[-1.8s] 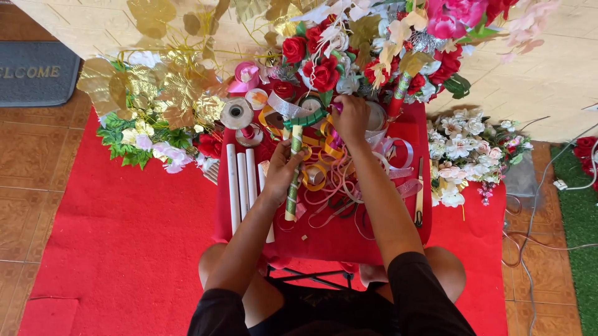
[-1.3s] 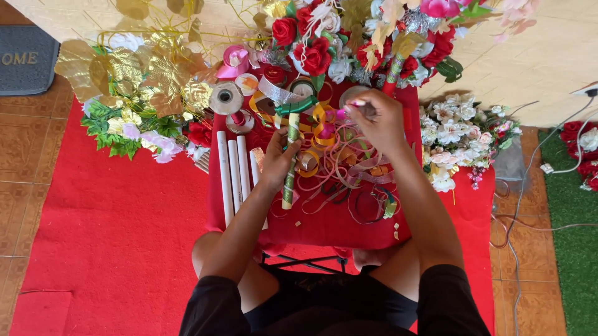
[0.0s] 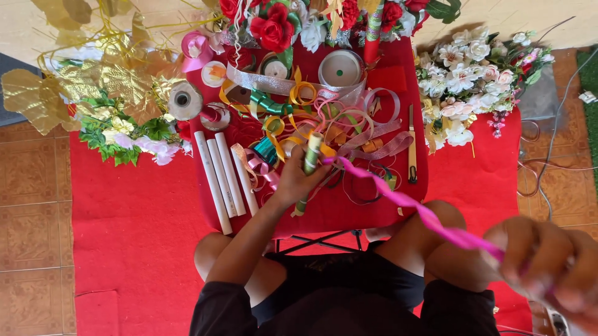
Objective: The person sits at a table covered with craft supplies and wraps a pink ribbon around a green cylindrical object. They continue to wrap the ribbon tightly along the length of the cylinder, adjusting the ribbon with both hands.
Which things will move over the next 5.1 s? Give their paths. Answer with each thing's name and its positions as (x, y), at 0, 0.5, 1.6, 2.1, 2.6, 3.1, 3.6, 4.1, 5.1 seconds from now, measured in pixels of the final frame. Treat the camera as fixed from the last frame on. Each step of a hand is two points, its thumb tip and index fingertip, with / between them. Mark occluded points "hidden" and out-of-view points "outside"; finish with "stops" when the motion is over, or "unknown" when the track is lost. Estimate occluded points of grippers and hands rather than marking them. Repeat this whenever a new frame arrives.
green-wrapped cylinder: (307, 173) (268, 169) (280, 188) (290, 180) (298, 183) (302, 181) stops
bright pink ribbon: (420, 213) (323, 171) (348, 164) (346, 171) (333, 175) stops
left hand: (327, 169)/(320, 152) (283, 160)/(273, 146) (311, 184)/(313, 171) (311, 169)/(313, 162) (318, 174)/(319, 161) (318, 169)/(314, 153) (323, 173)/(318, 156) (321, 168)/(319, 153) (317, 164)/(309, 139)
right hand: (597, 330)/(567, 309) (344, 152)/(355, 157) (375, 143)/(377, 124) (353, 145)/(357, 135) (332, 158)/(331, 144) (326, 150)/(327, 144) (323, 148)/(328, 144) stops

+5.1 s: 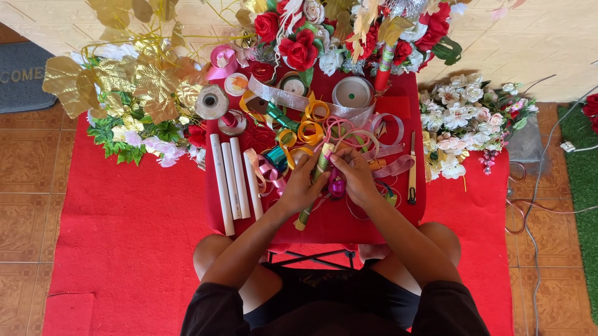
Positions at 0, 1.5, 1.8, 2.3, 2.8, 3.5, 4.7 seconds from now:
green-wrapped cylinder: (314, 186) (316, 177) (314, 176) (311, 178) (311, 178) (312, 177) (306, 172)
bright pink ribbon: (337, 183) (339, 183) (338, 181) (338, 184) (338, 183) (337, 182) (325, 174)
left hand: (327, 173)/(322, 149) (325, 171)/(325, 157) (324, 172)/(328, 157) (323, 172)/(330, 152) (322, 171)/(329, 148) (319, 171)/(325, 145) (315, 167)/(318, 140)

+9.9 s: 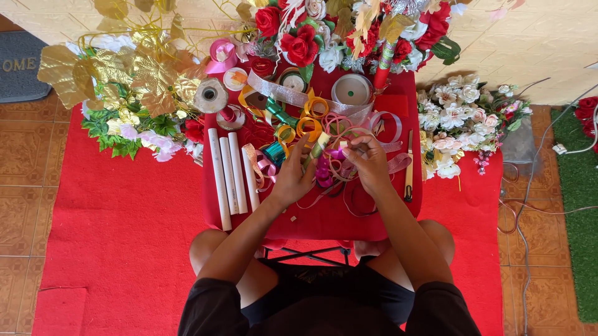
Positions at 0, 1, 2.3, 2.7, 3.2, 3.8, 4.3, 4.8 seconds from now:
green-wrapped cylinder: (305, 169) (299, 164) (311, 181) (309, 179) stops
left hand: (314, 162)/(308, 134) (304, 150)/(306, 138) (322, 170)/(324, 153) stops
right hand: (343, 150)/(354, 144) (342, 153)/(348, 153) (334, 157)/(347, 154) (333, 157)/(344, 140) stops

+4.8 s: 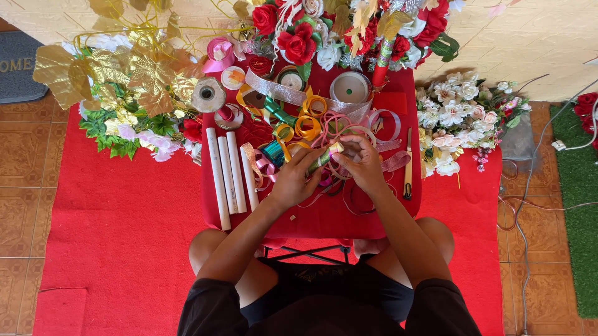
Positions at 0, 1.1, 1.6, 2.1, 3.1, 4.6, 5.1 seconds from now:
green-wrapped cylinder: (306, 174) (302, 170) (301, 169) (301, 169) (302, 172) (290, 166) (293, 166)
left hand: (320, 169)/(325, 149) (319, 168)/(326, 151) (316, 168)/(331, 152) (316, 169)/(329, 151) (313, 171)/(327, 146) (306, 159)/(323, 148) (308, 161)/(322, 151)
right hand: (333, 157)/(342, 139) (334, 156)/(341, 139) (333, 157)/(340, 140) (332, 159)/(339, 141) (331, 162)/(338, 147) (327, 157)/(330, 142) (329, 159)/(329, 147)

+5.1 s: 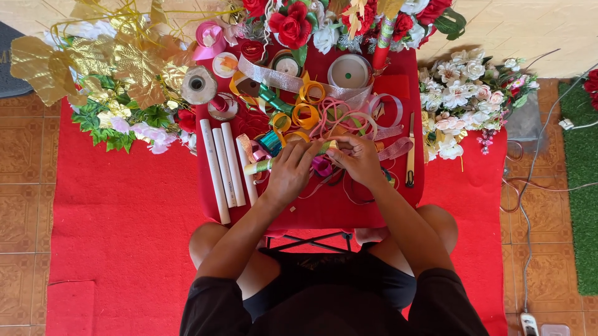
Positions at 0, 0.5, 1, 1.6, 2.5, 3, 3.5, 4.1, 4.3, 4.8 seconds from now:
green-wrapped cylinder: (291, 158) (287, 158) (284, 155) (285, 155) (290, 159) (288, 159) (284, 161) (289, 160) (294, 164) (298, 171)
bright pink ribbon: (321, 165) (322, 166) (325, 166) (321, 164) (321, 164) (321, 164) (318, 163) (313, 151) (313, 156) (321, 154)
left hand: (306, 152)/(321, 142) (308, 152)/(323, 142) (311, 155)/(325, 146) (309, 152)/(319, 140) (305, 152)/(312, 135) (304, 149)/(317, 136) (304, 150)/(318, 138) (304, 152)/(303, 126) (308, 157)/(308, 130) (313, 160)/(312, 137)
right hand: (328, 149)/(329, 137) (330, 145)/(327, 136) (331, 152)/(327, 140) (333, 147)/(335, 140) (329, 147)/(331, 128) (326, 151)/(325, 134) (323, 152)/(321, 136) (313, 161)/(316, 140) (313, 161)/(318, 155) (326, 161)/(330, 160)

